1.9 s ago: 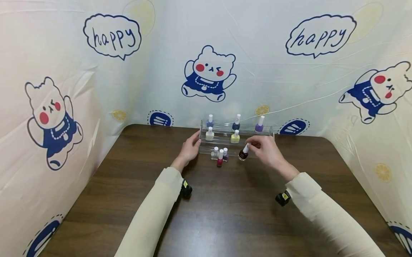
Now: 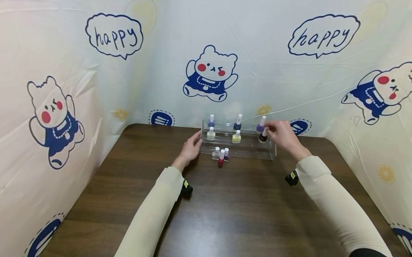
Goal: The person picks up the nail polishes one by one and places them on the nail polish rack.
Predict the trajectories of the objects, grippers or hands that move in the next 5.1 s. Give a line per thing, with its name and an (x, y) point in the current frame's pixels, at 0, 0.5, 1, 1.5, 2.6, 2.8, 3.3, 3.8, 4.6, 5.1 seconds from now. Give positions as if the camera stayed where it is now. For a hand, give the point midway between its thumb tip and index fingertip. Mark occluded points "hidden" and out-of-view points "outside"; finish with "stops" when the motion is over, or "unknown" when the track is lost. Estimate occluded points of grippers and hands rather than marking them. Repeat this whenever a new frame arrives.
right hand: (259, 128) (259, 130) (258, 131) (257, 131) (262, 133) (263, 134) (261, 136) (254, 138) (238, 145) (230, 147)

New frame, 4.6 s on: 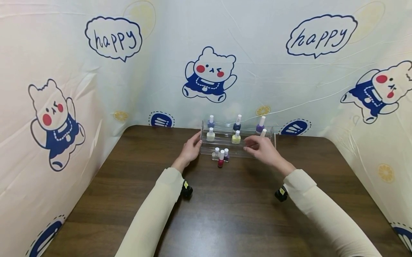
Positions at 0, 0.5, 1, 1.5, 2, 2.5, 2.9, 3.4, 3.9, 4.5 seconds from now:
square purple nail polish bottle: (226, 156) (226, 156) (226, 156) (226, 156) (226, 155) (226, 155) (228, 157) (232, 157) (241, 157) (252, 151)
right hand: (238, 145) (230, 148) (224, 150) (220, 151) (219, 152) (219, 152) (222, 152) (227, 151) (236, 151) (247, 147)

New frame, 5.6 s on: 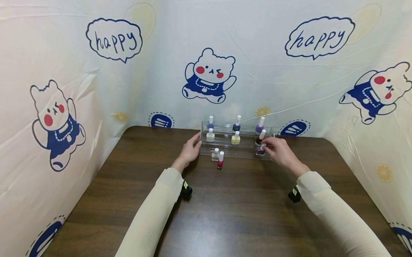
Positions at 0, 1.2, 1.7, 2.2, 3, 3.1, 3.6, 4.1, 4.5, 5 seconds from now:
right hand: (256, 146) (256, 148) (255, 148) (257, 149) (257, 148) (257, 147) (253, 147) (247, 148) (243, 148) (238, 150)

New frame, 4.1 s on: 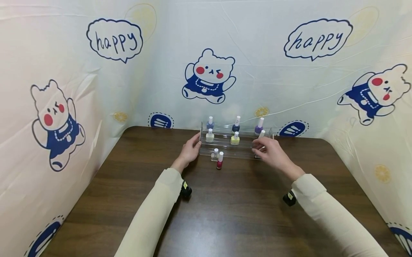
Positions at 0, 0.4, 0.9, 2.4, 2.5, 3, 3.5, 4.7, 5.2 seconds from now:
right hand: (247, 148) (243, 149) (237, 150) (222, 152) (221, 152) (218, 153) stops

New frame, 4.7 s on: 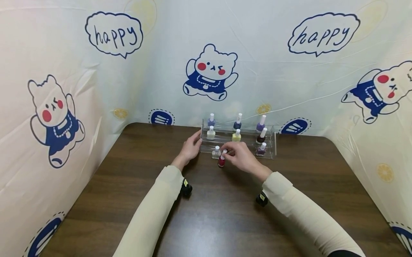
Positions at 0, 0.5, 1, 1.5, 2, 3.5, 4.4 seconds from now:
red nail polish bottle: (221, 161) (222, 161) (224, 161) (233, 151) (238, 146) stops
right hand: (215, 153) (217, 153) (219, 153) (227, 146) (231, 141) stops

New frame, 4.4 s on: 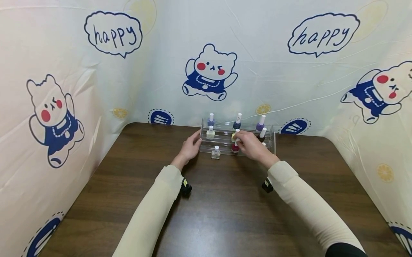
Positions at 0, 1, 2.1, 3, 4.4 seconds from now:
right hand: (229, 141) (234, 140) (232, 144) (220, 145) (208, 148)

